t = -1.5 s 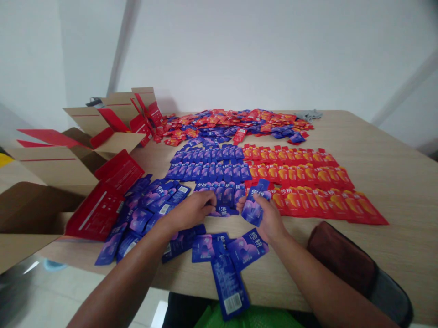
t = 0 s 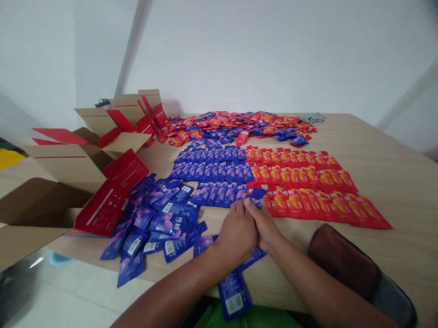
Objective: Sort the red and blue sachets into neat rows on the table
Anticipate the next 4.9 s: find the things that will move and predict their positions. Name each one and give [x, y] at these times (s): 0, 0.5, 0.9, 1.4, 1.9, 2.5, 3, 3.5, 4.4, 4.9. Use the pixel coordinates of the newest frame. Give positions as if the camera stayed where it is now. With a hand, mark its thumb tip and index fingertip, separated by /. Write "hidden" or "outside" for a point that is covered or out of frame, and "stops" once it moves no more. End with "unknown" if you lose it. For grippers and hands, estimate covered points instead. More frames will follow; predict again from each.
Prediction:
stack of blue sachets: [256, 199] [267, 203] [272, 200] [253, 206] [262, 206] [260, 208] [256, 209] [245, 215] stops
blue sachet: [253, 257] [254, 244] [244, 227] [246, 212] hidden hidden hidden hidden hidden hidden
blue sachet: [204, 245] [204, 245] [204, 245] [204, 245] [217, 240] [223, 234] [229, 236] [247, 242] [246, 221] hidden
blue sachet: [233, 292] [233, 292] [233, 292] [233, 292] [229, 286] [243, 280] [230, 261] [218, 252] [226, 233] [212, 217]
left hand: [252, 220]/[256, 205] [255, 261]/[247, 239] [241, 229]/[234, 227] [245, 206]/[245, 207] [218, 293]/[223, 245] [242, 320]/[254, 262] [231, 230]/[236, 227] [238, 235]/[246, 232] [225, 244]/[223, 232] [213, 217]/[212, 215]
right hand: [247, 199]/[244, 196] [261, 201]/[264, 190] [271, 186]/[271, 185] [246, 201]/[244, 198] [255, 200]/[256, 191] [253, 203]/[254, 191] [249, 202]/[247, 191] [243, 201]/[233, 211] [244, 217]/[244, 205] [244, 219]/[242, 206]

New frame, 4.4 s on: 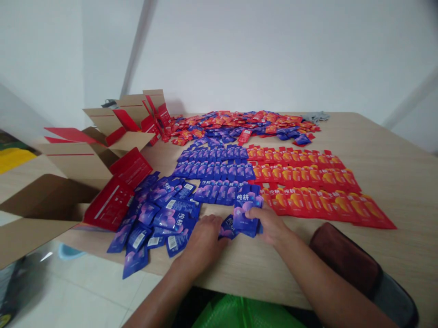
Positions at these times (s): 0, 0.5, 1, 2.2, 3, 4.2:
stack of blue sachets: [248, 213] [247, 211] [245, 212] [236, 231] [235, 226] [231, 225]
blue sachet: [227, 229] [213, 212] [236, 208] hidden hidden hidden
left hand: [226, 240]/[224, 228] [214, 213]/[213, 211] [238, 209]/[236, 198] [234, 249]/[231, 216] [238, 239]/[234, 213] [231, 226]/[232, 215]
right hand: [245, 214]/[245, 202] [245, 216]/[243, 203] [243, 215]/[241, 205] [234, 244]/[234, 221] [231, 239]/[234, 216] [227, 233]/[232, 211]

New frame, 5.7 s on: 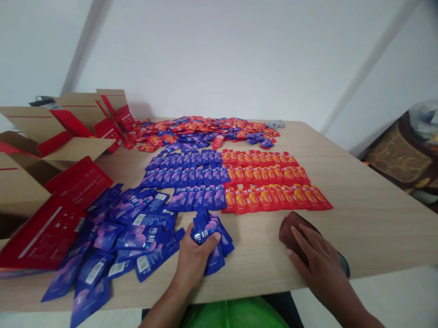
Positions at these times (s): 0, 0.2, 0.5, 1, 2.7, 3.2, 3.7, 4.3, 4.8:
stack of blue sachets: [211, 239] [210, 239] [211, 239] [214, 238] [322, 233] hidden hidden [317, 228] [314, 226]
maroon and gray pouch: [311, 242] [323, 250] [341, 245] [381, 231] stops
left hand: [218, 233]/[209, 224] [218, 232]/[208, 224] [219, 232]/[209, 224] [222, 231]/[213, 222] [242, 245]/[240, 229] [241, 246]/[242, 235] [241, 248]/[244, 245] stops
right hand: [293, 249]/[293, 230] [311, 248]/[309, 235] unknown

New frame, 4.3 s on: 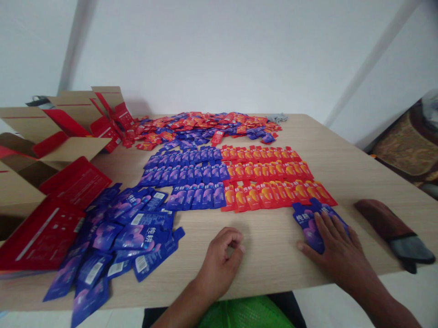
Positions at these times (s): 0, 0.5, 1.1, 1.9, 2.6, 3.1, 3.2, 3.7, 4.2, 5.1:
blue sachet: hidden hidden hidden hidden hidden [147, 224] [149, 225] [180, 231] [196, 227] [178, 222]
left hand: [240, 248]/[244, 247] [240, 248]/[244, 247] [241, 248]/[245, 247] [241, 248]/[245, 246] [235, 252]/[240, 248] [178, 243]/[169, 223] [180, 247]/[173, 226] [208, 256]/[206, 239] [186, 234]/[188, 217] [209, 253]/[225, 237]
right hand: [303, 242]/[316, 214] [309, 240]/[319, 211] [307, 238]/[322, 223] [318, 231]/[326, 216] [291, 241]/[289, 225] [256, 240]/[252, 241] [255, 240]/[252, 240] [221, 263]/[212, 254] [221, 251]/[214, 247] [227, 230]/[225, 228]

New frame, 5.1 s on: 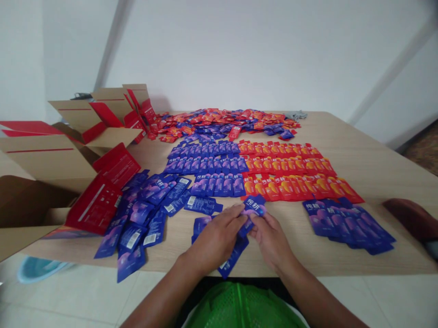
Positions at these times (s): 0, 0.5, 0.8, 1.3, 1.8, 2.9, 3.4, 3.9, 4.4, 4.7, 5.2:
stack of blue sachets: [252, 211] [267, 215] [269, 217] [269, 219] [261, 214] [262, 216] [264, 213] [267, 211] [264, 213] stops
blue sachet: [233, 257] [237, 249] [240, 234] [241, 214] [261, 216] hidden hidden hidden hidden hidden hidden
blue sachet: [202, 226] [202, 226] [202, 226] [202, 226] [202, 226] [223, 218] [269, 211] [282, 207] hidden hidden hidden
blue sachet: hidden hidden hidden [218, 239] [218, 239] [218, 239] [218, 239] [218, 239] [221, 234] [236, 221] [267, 214]
left hand: [234, 231]/[249, 218] [230, 283]/[244, 244] [229, 250]/[238, 235] [233, 212]/[236, 221] [259, 226]/[257, 220] [215, 228]/[211, 221] [254, 209]/[252, 213] [260, 224]/[261, 211] [213, 248]/[212, 235] [231, 222]/[231, 225] [261, 227]/[263, 220]
right hand: [252, 212]/[248, 212] [271, 208]/[268, 210] [269, 209]/[266, 209] [272, 208]/[266, 208] [263, 212]/[262, 208] [263, 209]/[260, 207] [272, 204]/[266, 201] [266, 207]/[262, 205] [267, 206]/[263, 204] [266, 206]/[259, 204] [274, 204]/[257, 205]

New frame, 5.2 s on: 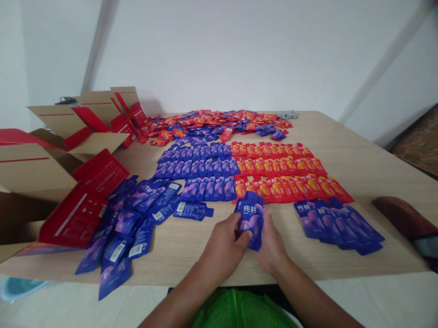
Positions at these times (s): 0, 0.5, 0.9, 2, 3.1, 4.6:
stack of blue sachets: [250, 219] [247, 221] [247, 221] [252, 219] [289, 218] [285, 221]
blue sachet: [192, 211] [196, 210] [201, 222] [255, 222] hidden hidden
left hand: [250, 234]/[252, 226] [201, 220]/[198, 209] [198, 235]/[198, 218] [249, 227]/[247, 219] [296, 252]/[287, 206] [282, 247]/[273, 220]
right hand: [263, 208]/[247, 209] [250, 213]/[246, 210] [250, 214]/[246, 211] [251, 215]/[248, 213] [289, 206]/[298, 194] [287, 244]/[284, 221]

